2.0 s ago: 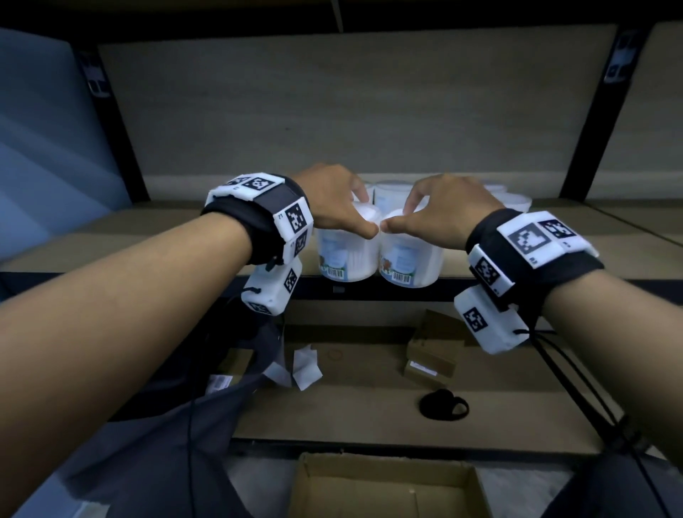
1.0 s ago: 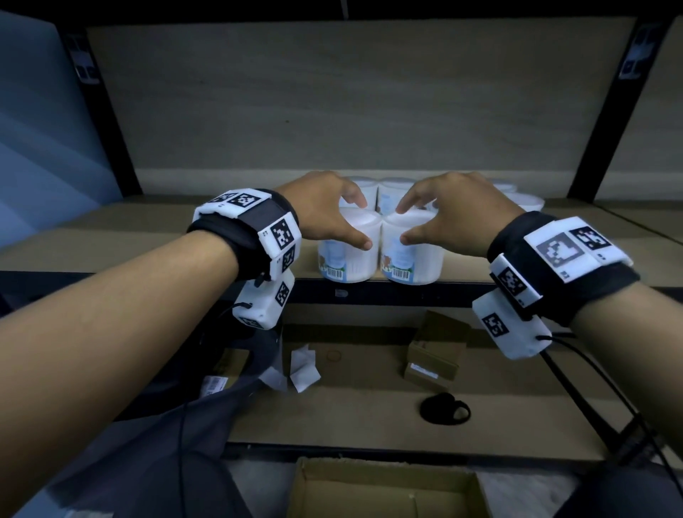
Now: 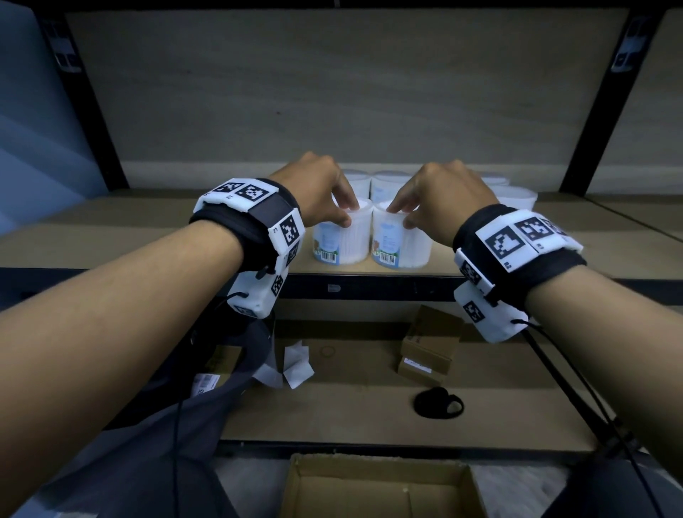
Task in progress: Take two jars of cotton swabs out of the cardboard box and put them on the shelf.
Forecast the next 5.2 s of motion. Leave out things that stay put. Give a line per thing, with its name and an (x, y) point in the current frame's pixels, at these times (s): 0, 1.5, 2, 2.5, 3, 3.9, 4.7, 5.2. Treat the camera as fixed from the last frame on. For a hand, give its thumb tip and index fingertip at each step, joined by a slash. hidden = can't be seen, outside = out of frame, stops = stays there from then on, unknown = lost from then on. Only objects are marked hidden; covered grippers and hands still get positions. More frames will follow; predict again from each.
white cotton swab jar: (341, 234) (346, 217) (352, 215) (342, 215) stops
white cotton swab jar: (401, 237) (396, 218) stops
left hand: (352, 218)/(355, 203) (354, 197)/(357, 185) (366, 224)/(366, 190) (427, 313)/(432, 287) (427, 488)/(417, 436) outside outside outside/(368, 475)
right hand: (408, 221)/(390, 206) (404, 203)/(388, 190) (413, 225)/(406, 204) (449, 313)/(449, 292) (458, 475)/(456, 434) outside outside (388, 507)/(406, 452)

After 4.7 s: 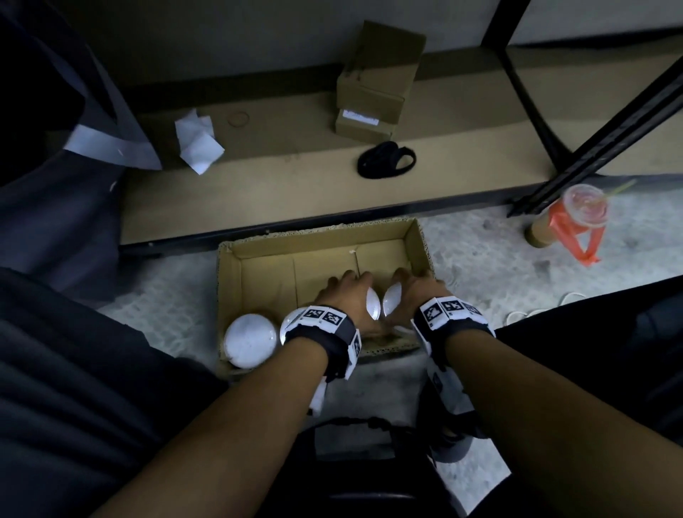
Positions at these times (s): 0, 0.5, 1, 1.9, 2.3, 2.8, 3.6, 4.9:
white cotton swab jar: (365, 304) (287, 281) outside hidden hidden hidden hidden outside
white cotton swab jar: (399, 300) (334, 271) outside hidden hidden hidden hidden outside
left hand: (384, 324)/(368, 291) (313, 298)/(295, 249) (7, 244)/(17, 176) unknown
right hand: (381, 312)/(398, 286) (317, 277)/(340, 217) outside/(71, 103) unknown

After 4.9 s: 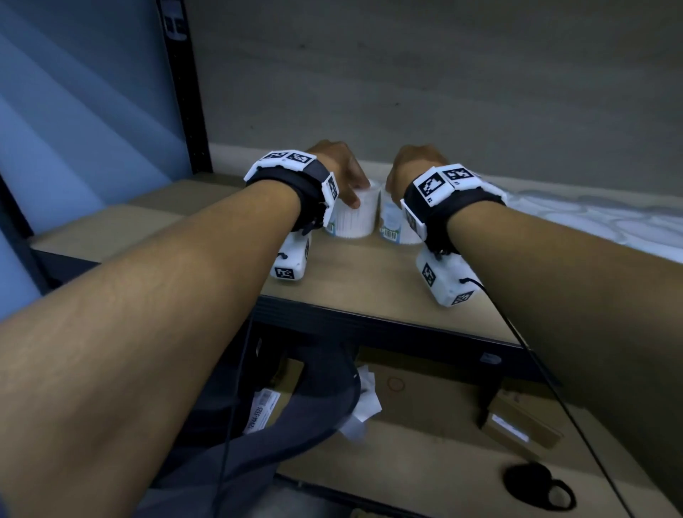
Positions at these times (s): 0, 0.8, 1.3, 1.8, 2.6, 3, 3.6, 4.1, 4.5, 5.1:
white cotton swab jar: (354, 211) (365, 208) (370, 205) stops
white cotton swab jar: (399, 218) (403, 211) (401, 197) stops
left hand: (359, 204)/(363, 183) (372, 215)/(379, 174) (406, 262)/(406, 237) outside/(430, 497) outside outside outside outside outside outside
right hand: (396, 185)/(398, 183) (405, 205)/(399, 183) (430, 265)/(427, 242) (455, 492)/(453, 471) outside outside outside outside outside outside

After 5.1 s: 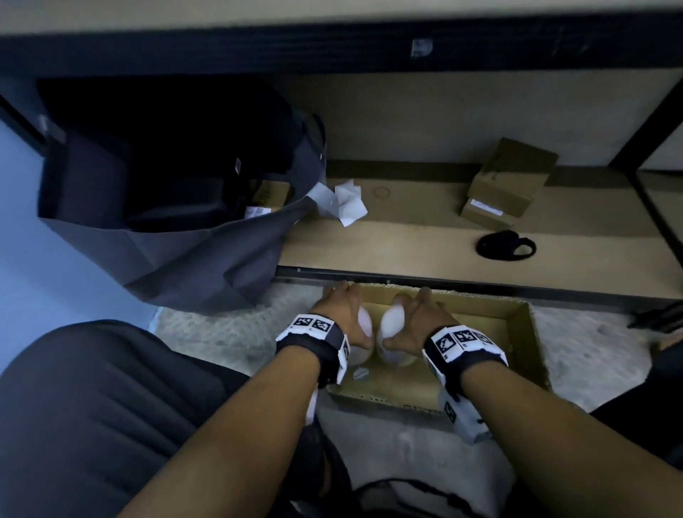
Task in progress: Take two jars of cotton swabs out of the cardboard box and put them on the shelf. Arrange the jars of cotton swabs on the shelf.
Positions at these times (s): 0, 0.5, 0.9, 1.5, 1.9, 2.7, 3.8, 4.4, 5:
white cotton swab jar: (356, 334) (328, 271) (257, 151) outside outside outside outside outside outside
white cotton swab jar: (397, 333) (385, 266) (355, 135) outside outside outside outside outside outside
left hand: (372, 344)/(357, 297) (359, 278)/(340, 231) (308, 137)/(284, 84) outside outside outside outside outside outside
right hand: (382, 345)/(395, 302) (365, 270)/(371, 229) (315, 128)/(332, 75) outside outside outside outside outside outside

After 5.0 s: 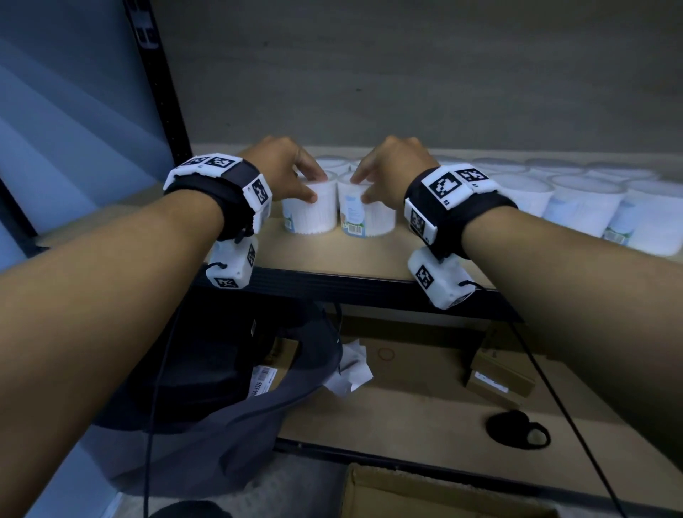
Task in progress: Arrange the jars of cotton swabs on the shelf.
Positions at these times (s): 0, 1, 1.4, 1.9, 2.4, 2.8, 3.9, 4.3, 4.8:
white cotton swab jar: (309, 206) (332, 197) stops
white cotton swab jar: (366, 208) (468, 183) stops
white cotton swab jar: (582, 205) (582, 205) (585, 216) (577, 216) (575, 218) (578, 220) (621, 245) (635, 248) (631, 249)
white cotton swab jar: (649, 217) (649, 217) (640, 220) (635, 221) (636, 222) (639, 224) outside outside outside
left hand: (316, 199)/(322, 179) (641, 205)/(632, 165) (628, 210)/(622, 165) (618, 213)/(607, 179) (615, 213)/(605, 183) (623, 213)/(609, 184) outside/(666, 201) outside/(680, 201) outside/(667, 202)
right hand: (364, 196)/(352, 177) (679, 208)/outside (665, 202)/outside (642, 210)/(656, 187) (652, 204)/(663, 188) (656, 210)/(664, 194) outside outside outside

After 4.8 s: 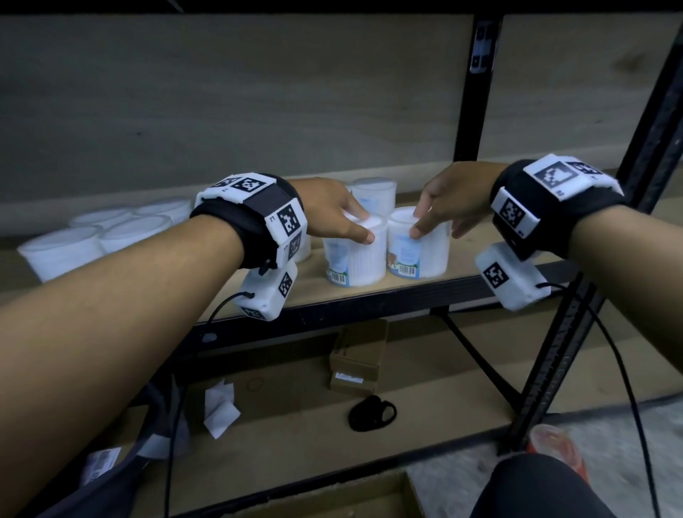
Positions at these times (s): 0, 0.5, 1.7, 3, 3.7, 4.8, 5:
left hand: (374, 232)/(367, 213) (381, 230)/(372, 199) (388, 239)/(377, 225) (383, 240)/(379, 210) (410, 232)/(372, 218) (362, 208)/(340, 197) (319, 202)/(306, 187)
right hand: (410, 236)/(420, 225) (401, 227)/(420, 218) (415, 233)/(412, 219) (408, 226)/(411, 213) (412, 229)/(407, 218) (386, 210)/(392, 204) (353, 200)/(362, 193)

